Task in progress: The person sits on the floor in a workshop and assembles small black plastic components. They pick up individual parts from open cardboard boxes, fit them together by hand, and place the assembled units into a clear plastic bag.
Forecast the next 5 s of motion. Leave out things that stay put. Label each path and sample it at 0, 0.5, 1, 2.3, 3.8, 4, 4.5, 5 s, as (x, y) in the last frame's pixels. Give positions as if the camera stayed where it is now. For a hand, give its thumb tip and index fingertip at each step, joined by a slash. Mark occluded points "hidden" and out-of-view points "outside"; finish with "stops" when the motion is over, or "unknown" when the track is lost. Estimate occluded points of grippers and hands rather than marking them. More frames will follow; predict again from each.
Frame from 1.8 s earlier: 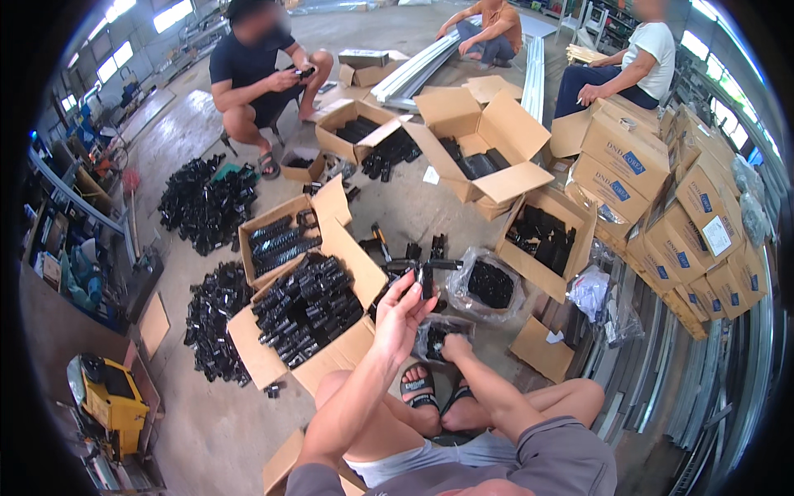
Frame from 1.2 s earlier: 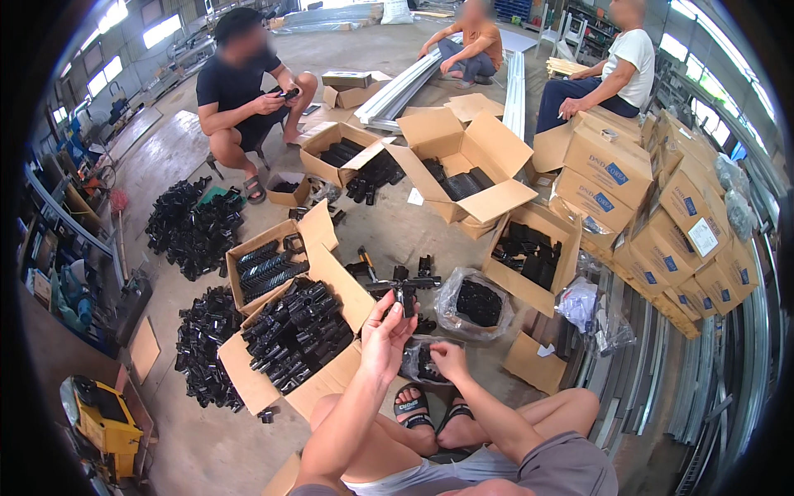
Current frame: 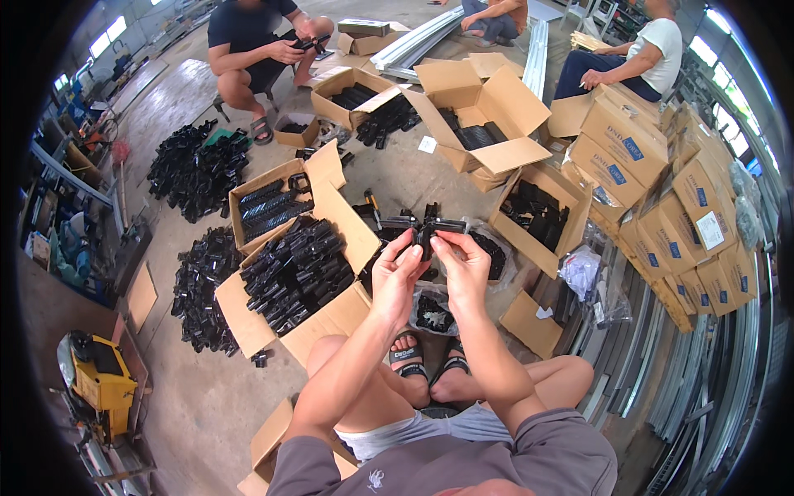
black cross-shaped joint assembly: (423, 232) (420, 232) (420, 234) (420, 237) (410, 234) (400, 234) (414, 244) (409, 235)
left hand: (416, 250)/(410, 233) (417, 253)/(410, 233) (418, 255)/(410, 236) (416, 258)/(408, 238) (402, 253)/(399, 236) (392, 250)/(392, 239) (405, 257)/(403, 251) (400, 244)/(395, 241)
right hand: (434, 241)/(436, 233) (431, 240)/(433, 233) (434, 244)/(435, 239) (436, 246)/(437, 242) (463, 253)/(467, 252) (498, 264)/(497, 265) (554, 217)/(553, 211) (519, 217)/(521, 211)

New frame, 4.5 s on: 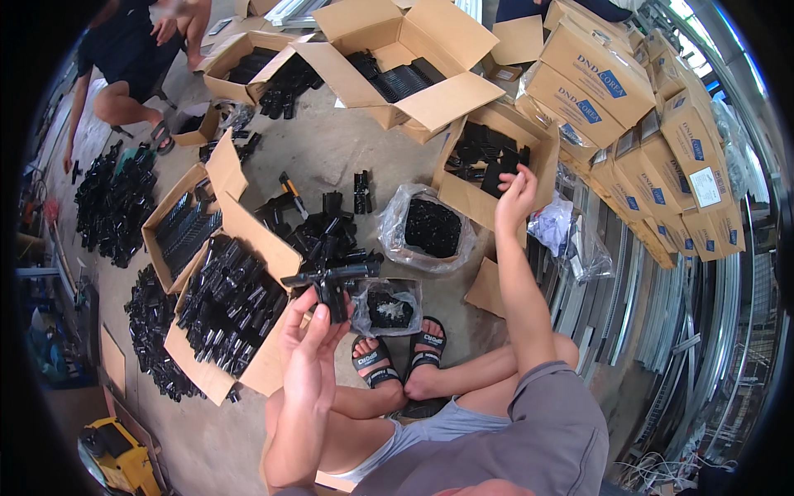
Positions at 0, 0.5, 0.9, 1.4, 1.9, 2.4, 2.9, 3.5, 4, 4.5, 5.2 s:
black cross-shaped joint assembly: (331, 280) (321, 267) (320, 264) (310, 262) (354, 287) (365, 290) (377, 301) (380, 303) (384, 303) (391, 323) (394, 323)
black joint half-shell: hidden (463, 171) (426, 170) (354, 173) (343, 279) (351, 273) (374, 287) (383, 283) (382, 289) hidden hidden
left hand: (321, 307)/(320, 289) (310, 292)/(307, 278) (315, 292)/(302, 273) (313, 288)/(299, 266) (355, 304)/(345, 281) (364, 315)/(357, 290) (372, 325)/(365, 301) (374, 328)/(365, 304) (379, 329)/(370, 304) (409, 344)/(374, 291) (409, 328)/(396, 301)
right hand: (516, 175)/(514, 166) (469, 168)/(470, 160) (368, 193)/(377, 198) (372, 190)/(365, 182) (393, 305)/(374, 271) (396, 288)/(384, 263) (403, 308)/(397, 281) (414, 308)/(404, 282) (424, 298)/(413, 284) (416, 297)/(411, 291) (403, 285)/(409, 273)

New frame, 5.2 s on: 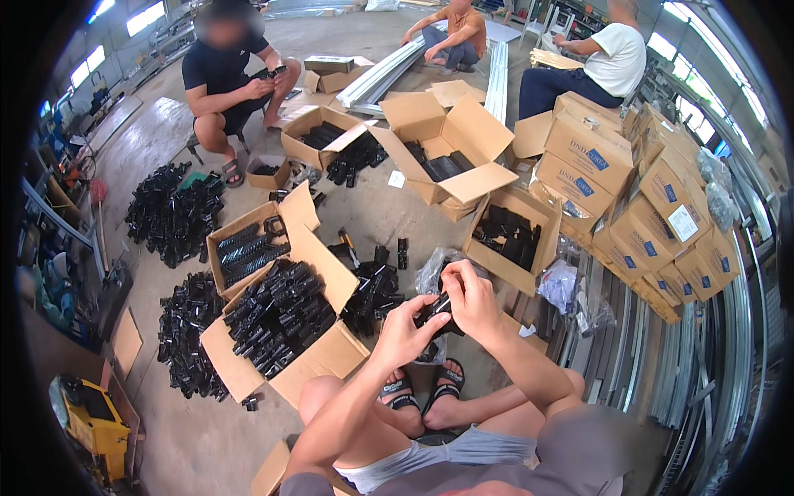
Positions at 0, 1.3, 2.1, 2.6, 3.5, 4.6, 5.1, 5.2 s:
black cross-shaped joint assembly: (434, 311) (433, 303) (433, 307) (419, 303) (385, 294) (412, 315) stops
left hand: (445, 316)/(436, 301) (438, 313)/(434, 300) (429, 319)/(432, 305) (417, 311)/(418, 297) (380, 284)/(392, 284) (421, 322)/(416, 302) stops
right hand: (445, 277)/(449, 274) (439, 300)/(445, 280) (441, 304)/(448, 287) (486, 261)/(482, 261) (473, 292)/(473, 295) (424, 308)/(425, 301) stops

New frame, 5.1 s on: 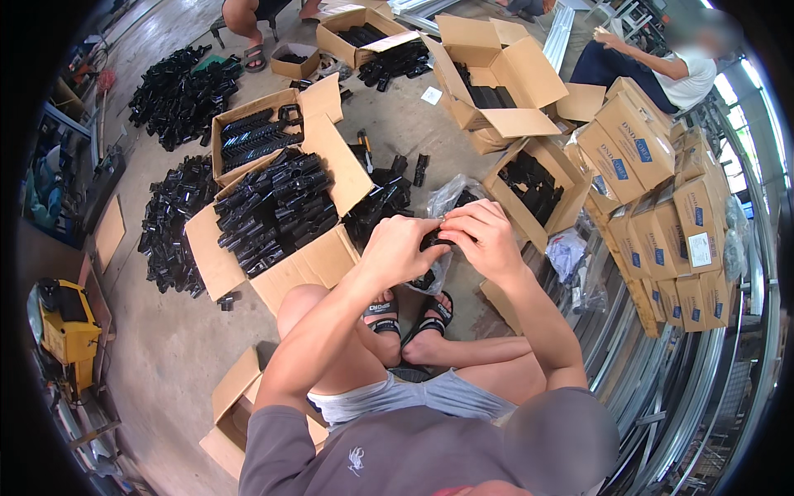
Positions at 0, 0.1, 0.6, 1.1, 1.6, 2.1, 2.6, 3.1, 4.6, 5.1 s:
black cross-shaped joint assembly: (433, 239) (432, 239) (443, 235) (444, 234) (447, 236) (449, 226) (457, 228) (456, 227) (423, 226) (421, 225)
left hand: (442, 250)/(440, 229) (444, 250)/(441, 228) (449, 247)/(442, 223) (451, 247)/(443, 229) (445, 242)/(440, 229) (447, 237)/(441, 223) (450, 237)/(446, 223) (452, 243)/(447, 225) (420, 212)/(416, 211) (423, 210)/(418, 202)
right hand: (448, 232)/(450, 226) (451, 236)/(451, 229) (467, 236)/(462, 213) (473, 231)/(466, 216) (465, 229)/(460, 214) (464, 221)/(459, 208) (469, 223)/(464, 213) (470, 215)/(464, 211) (408, 277)/(406, 271) (415, 270)/(414, 267)

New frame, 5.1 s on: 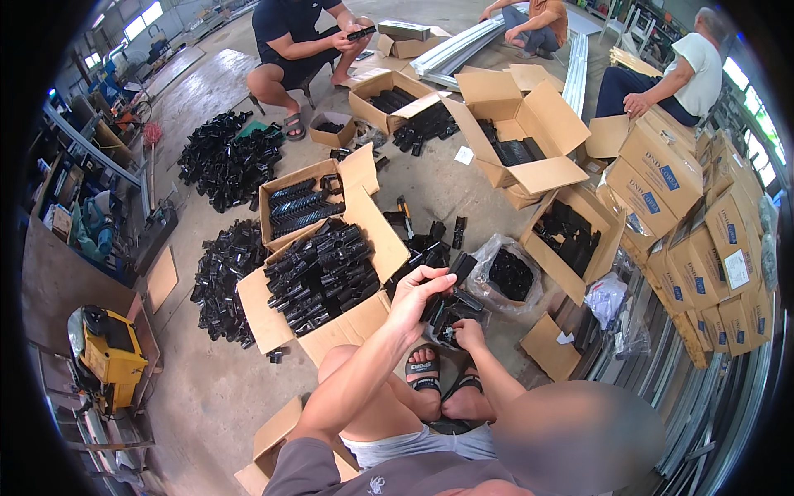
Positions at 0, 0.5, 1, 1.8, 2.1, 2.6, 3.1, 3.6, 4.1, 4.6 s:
black cross-shaped joint assembly: (449, 293) (452, 290) (459, 292) (456, 287) (456, 287) (457, 282) (460, 283) (461, 284) (463, 287) (478, 306)
small nut: (449, 331) (478, 290) hidden hidden hidden hidden hidden hidden hidden hidden
left hand: (450, 279)/(446, 272) (450, 281)/(445, 273) (458, 291)/(451, 281) (457, 288)/(449, 279) (455, 288)/(448, 278) (455, 289)/(447, 279) (456, 289)/(449, 281) (459, 290)/(451, 282) (459, 292)/(452, 284) (482, 317)/(479, 301)
right hand: (457, 329)/(456, 326) (487, 294)/(486, 283) (471, 297)/(471, 287) (470, 290)/(468, 283) (472, 288)/(467, 285) (469, 291)/(467, 292) (471, 292)/(473, 284) (471, 291)/(470, 285) (475, 290)/(471, 288) (497, 274)/(494, 288)

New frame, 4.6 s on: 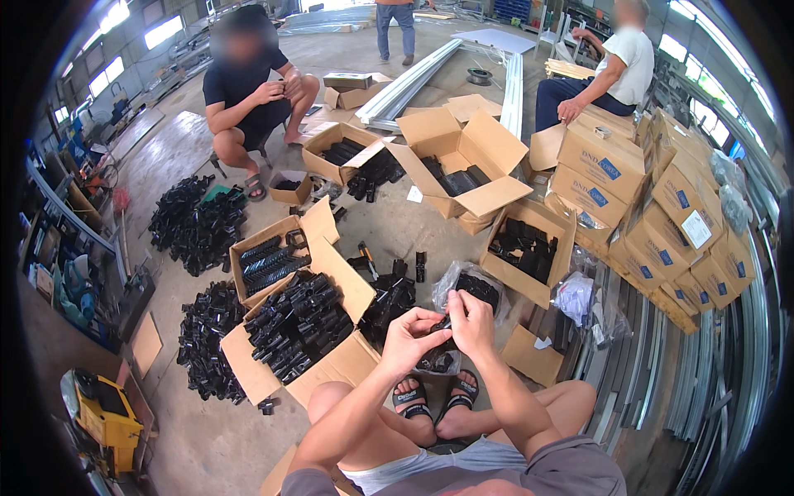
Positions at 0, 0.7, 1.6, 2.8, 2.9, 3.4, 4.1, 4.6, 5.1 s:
black cross-shaped joint assembly: (442, 325) (456, 320) (408, 317) (413, 308) (411, 309) (406, 309) (406, 314) stops
left hand: (448, 333)/(442, 320) (438, 326)/(426, 301) (395, 304)/(383, 287) (401, 311)/(391, 293) (401, 312)/(392, 294) (402, 307)/(394, 289) (406, 308)/(398, 289) stops
right hand: (453, 292)/(454, 306) (500, 293)/(481, 309) (459, 318)/(445, 319) (460, 308)/(466, 308) (460, 310)/(465, 309) (471, 301)/(474, 297) (423, 304)/(428, 297) (424, 309)/(428, 305) (423, 307)/(425, 303)

